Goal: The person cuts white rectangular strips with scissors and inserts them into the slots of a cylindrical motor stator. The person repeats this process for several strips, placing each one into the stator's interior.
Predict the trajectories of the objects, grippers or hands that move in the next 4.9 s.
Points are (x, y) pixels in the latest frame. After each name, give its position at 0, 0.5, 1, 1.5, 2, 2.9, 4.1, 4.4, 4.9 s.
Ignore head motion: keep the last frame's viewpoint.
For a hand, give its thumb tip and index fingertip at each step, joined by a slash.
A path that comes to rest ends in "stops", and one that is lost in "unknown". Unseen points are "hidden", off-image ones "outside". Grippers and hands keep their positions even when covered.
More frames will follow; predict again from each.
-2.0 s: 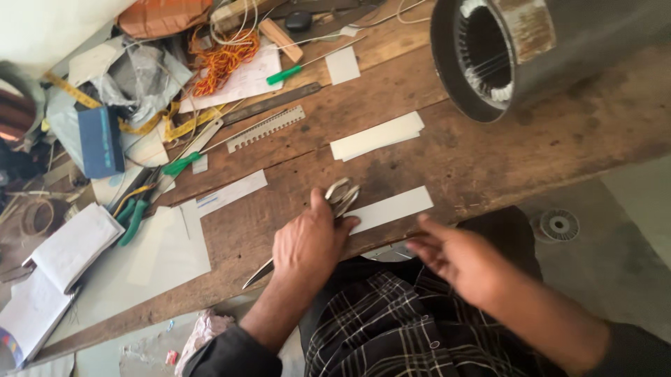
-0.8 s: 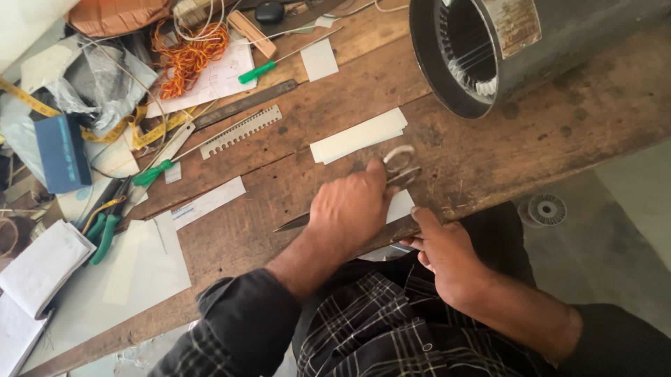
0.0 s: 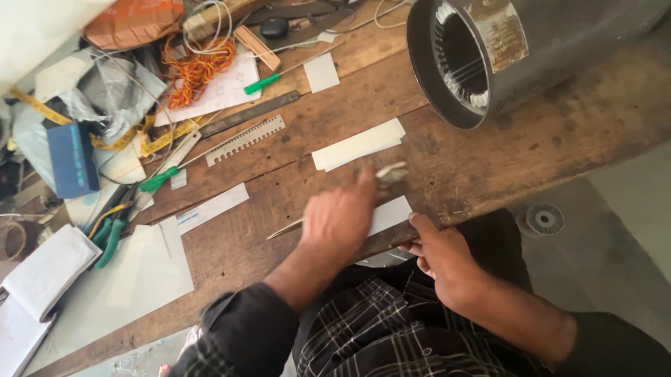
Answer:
large metal scissors: (344, 200) (242, 194) stops
white rectangular strip: (381, 217) (372, 220) (394, 243) (397, 227) (426, 124) hidden (461, 95) (458, 98) (452, 102)
cylindrical motor stator: (540, 42) (540, 42) (540, 42) (540, 42) (540, 42) outside (558, 22) stops
left hand: (369, 192)/(361, 178) (329, 209)/(321, 194) (398, 237)/(389, 230) (412, 253)/(413, 216) (445, 126)/(429, 111) (453, 89)/(449, 91) (445, 111)/(451, 85) (458, 111)/(447, 73) (461, 117)/(443, 86)
right hand: (415, 219)/(405, 231) (419, 216)/(410, 229) (428, 240)/(422, 244) (429, 224)/(427, 222) (536, 131)/(527, 151) outside outside outside outside

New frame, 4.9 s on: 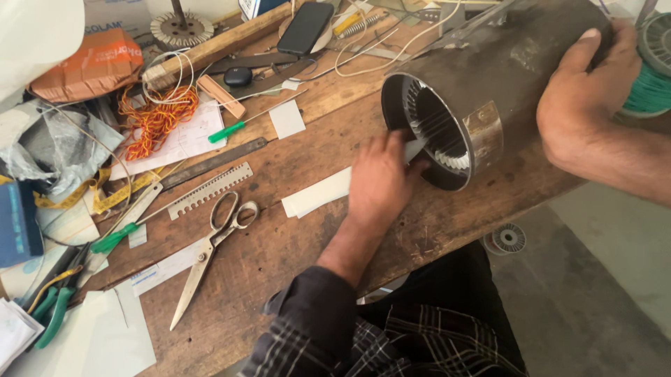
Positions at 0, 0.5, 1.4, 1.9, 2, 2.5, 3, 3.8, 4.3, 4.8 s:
white rectangular strip: (328, 190) (328, 190) (328, 190) (328, 190) (328, 190) (328, 190) (328, 189) (365, 280) (364, 277) (349, 261)
cylindrical motor stator: (497, 90) (497, 90) (499, 92) (499, 92) (500, 92) (500, 91) (501, 88) (491, 138) stops
left hand: (422, 163)/(403, 135) (422, 164)/(403, 139) (416, 149)/(409, 147) (417, 149)/(415, 144) (416, 148)/(414, 145) (420, 145)/(415, 143) (355, 230)/(333, 198) (356, 311)/(355, 294) (353, 306)/(350, 290) (300, 264)/(299, 254)
right hand: (589, 38)/(604, 21) (590, 39)/(614, 18) (588, 42)/(610, 16) (592, 44)/(611, 14) (592, 44)/(614, 14) (586, 40)/(604, 20) (596, 32)/(593, 43) (427, 283)/(418, 293) (398, 276)/(392, 279) (389, 269)/(388, 269)

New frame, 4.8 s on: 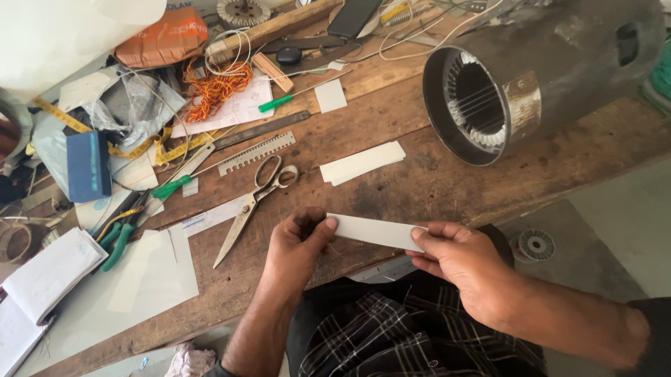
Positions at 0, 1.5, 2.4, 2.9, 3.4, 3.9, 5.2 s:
white rectangular strip: (376, 231) (408, 258) (411, 257) (412, 261) (412, 258) (411, 255) (395, 262)
left hand: (334, 222)/(333, 215) (373, 245)/(373, 248) (372, 241)/(372, 245) (372, 246)/(367, 245) (369, 246)/(365, 242) (369, 240)/(364, 237) (357, 233)/(351, 224)
right hand: (416, 235)/(415, 237) (387, 249)/(383, 250) (384, 251)/(382, 248) (383, 254)/(380, 251) (384, 251)/(379, 250) (380, 247)/(376, 246) (378, 243)/(378, 251)

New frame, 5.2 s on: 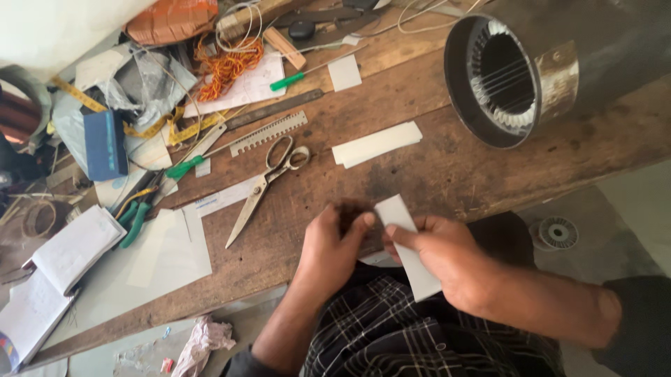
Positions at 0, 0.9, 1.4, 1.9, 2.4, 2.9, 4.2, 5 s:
white rectangular strip: (409, 247) (409, 235) (418, 254) (423, 265) (425, 263) (427, 267) (421, 252) (420, 250)
left hand: (370, 217)/(365, 208) (369, 211)/(367, 211) (379, 224)/(378, 223) (383, 228)/(382, 233) (386, 225)/(380, 224) (385, 228)/(378, 225) (383, 227)/(376, 222) (380, 226)/(374, 219)
right hand: (392, 228)/(392, 236) (400, 200)/(387, 216) (395, 227)/(391, 231) (396, 232)/(394, 236) (397, 231)/(394, 232) (398, 233)/(397, 236) (393, 234)/(392, 234) (392, 230)/(390, 232)

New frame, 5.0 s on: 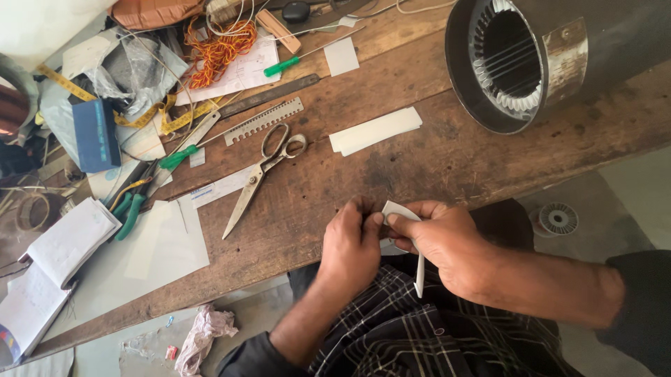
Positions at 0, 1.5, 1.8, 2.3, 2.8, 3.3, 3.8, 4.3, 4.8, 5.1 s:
large metal scissors: (258, 173) (258, 173) (258, 172) (302, 191) (372, 196) (370, 201) (368, 193) (371, 191) (364, 188) (338, 188)
white rectangular strip: (419, 239) (366, 258) (388, 235) (383, 217) (404, 202) (408, 202) (405, 203) (408, 202) (409, 199) (398, 203)
left hand: (379, 214)/(373, 208) (381, 206)/(374, 202) (272, 183)/(249, 173) (328, 189)/(323, 193) (409, 190)/(385, 181) (409, 192)/(385, 184) (406, 189)/(384, 179) (412, 185)/(387, 181) (416, 186)/(379, 163) (381, 172)/(358, 170)
right hand: (391, 218)/(390, 221) (408, 226)/(405, 238) (433, 214)/(430, 228) (422, 198)/(419, 213) (424, 201)/(419, 217) (425, 205)/(417, 224) (426, 204)/(419, 223) (426, 202)/(419, 215) (422, 209)/(419, 220) (399, 212)/(400, 224)

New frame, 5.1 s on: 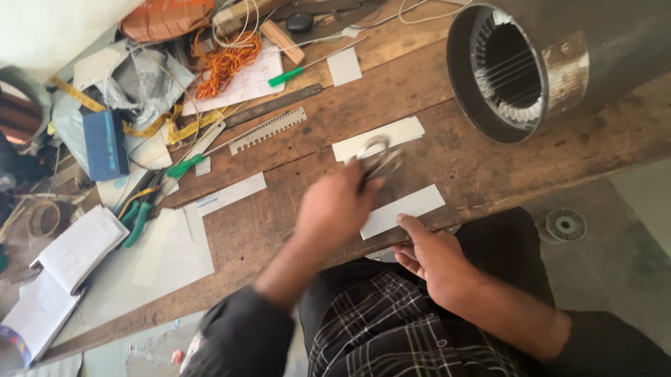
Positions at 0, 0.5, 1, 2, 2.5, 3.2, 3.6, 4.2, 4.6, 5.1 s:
large metal scissors: (341, 199) (312, 243) (312, 245) (305, 237) (325, 216) (327, 195) (368, 192) (319, 245) (310, 228) (314, 238)
white rectangular strip: (402, 212) (401, 211) (404, 210) (399, 209) (398, 216) (377, 214) (413, 208) (412, 218) stops
left hand: (383, 182)/(360, 180) (351, 229)/(330, 222) (350, 226)/(330, 216) (348, 218)/(326, 220) (366, 212)/(344, 199) (384, 195)/(348, 170) (427, 198)/(393, 166) (353, 236)/(336, 217) (350, 215)/(331, 201) (350, 232)/(333, 219)
right hand: (402, 221)/(403, 232) (370, 239)/(371, 247) (369, 240)/(369, 250) (368, 238)/(369, 242) (435, 209)/(428, 222) (398, 234)/(394, 247) (382, 233)/(382, 239) (378, 236)/(377, 242) (377, 234)/(384, 251) (375, 235)/(380, 251)

